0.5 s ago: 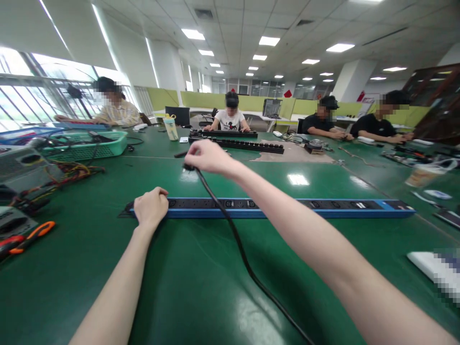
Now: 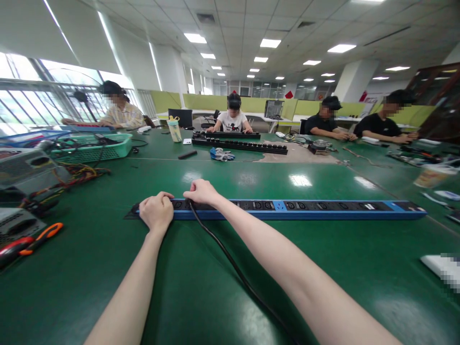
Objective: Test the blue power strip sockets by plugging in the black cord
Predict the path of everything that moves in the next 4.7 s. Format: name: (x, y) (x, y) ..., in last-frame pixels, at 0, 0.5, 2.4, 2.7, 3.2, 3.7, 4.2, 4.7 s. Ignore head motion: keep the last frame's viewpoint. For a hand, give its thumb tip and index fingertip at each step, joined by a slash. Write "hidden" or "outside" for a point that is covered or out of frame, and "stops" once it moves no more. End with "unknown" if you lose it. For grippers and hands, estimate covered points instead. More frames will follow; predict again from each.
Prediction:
black power cord with plug: (226, 252) (221, 253) (211, 264) (210, 261) (207, 268) (217, 256) (241, 254) (284, 218)
right hand: (184, 195)/(191, 195) (181, 195)/(188, 194) (179, 200)/(189, 199) (179, 201)/(188, 199) (181, 201)/(187, 201) (182, 181)/(193, 189) (201, 186)/(208, 191) (245, 89)/(235, 108)

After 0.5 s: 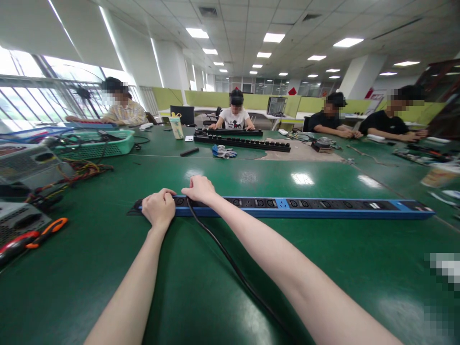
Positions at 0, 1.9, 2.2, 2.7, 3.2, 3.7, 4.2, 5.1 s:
black power cord with plug: (224, 250) (213, 261) (212, 258) (209, 264) (220, 253) (244, 251) (288, 216) (271, 245)
right hand: (183, 192)/(190, 191) (181, 197)/(191, 196) (181, 197)/(190, 196) (183, 198)/(189, 198) (184, 178)/(195, 186) (203, 183)/(210, 188) (249, 83)/(238, 103) (209, 190)/(203, 194)

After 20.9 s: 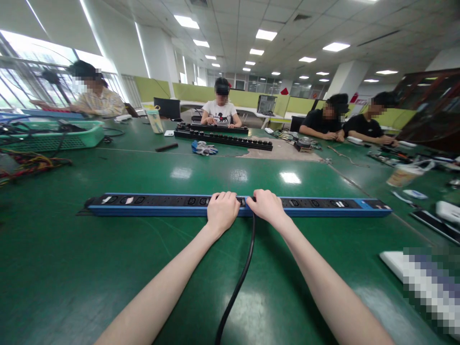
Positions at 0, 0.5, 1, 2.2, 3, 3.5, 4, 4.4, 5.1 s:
black power cord with plug: (247, 265) (262, 253) (302, 258) (288, 267) (287, 268) (288, 269) (288, 267) (290, 261) (318, 260)
right hand: (251, 197)/(256, 200) (268, 176)/(272, 187) (306, 183)/(314, 193) (285, 198)/(292, 206) (284, 198)/(289, 205) (284, 197)/(289, 206) (285, 197)/(289, 206) (290, 191)/(297, 201) (324, 191)/(326, 191)

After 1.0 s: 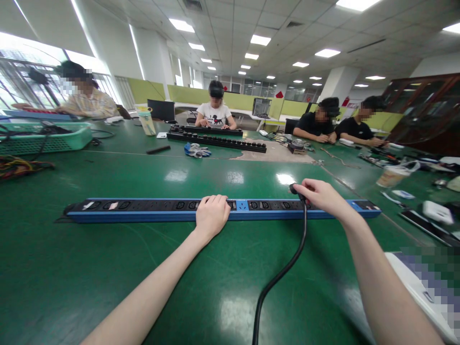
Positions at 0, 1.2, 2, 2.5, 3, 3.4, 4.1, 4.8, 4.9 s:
black power cord with plug: (291, 263) (278, 271) (278, 273) (278, 273) (278, 271) (280, 266) (308, 264) (286, 266) (279, 257)
right hand: (295, 185)/(303, 196) (275, 200)/(283, 208) (275, 200)/(280, 208) (275, 200)/(280, 208) (276, 199)/(280, 208) (280, 193)/(287, 204) (314, 193)/(316, 193) (313, 206)/(310, 200) (307, 203)/(311, 199)

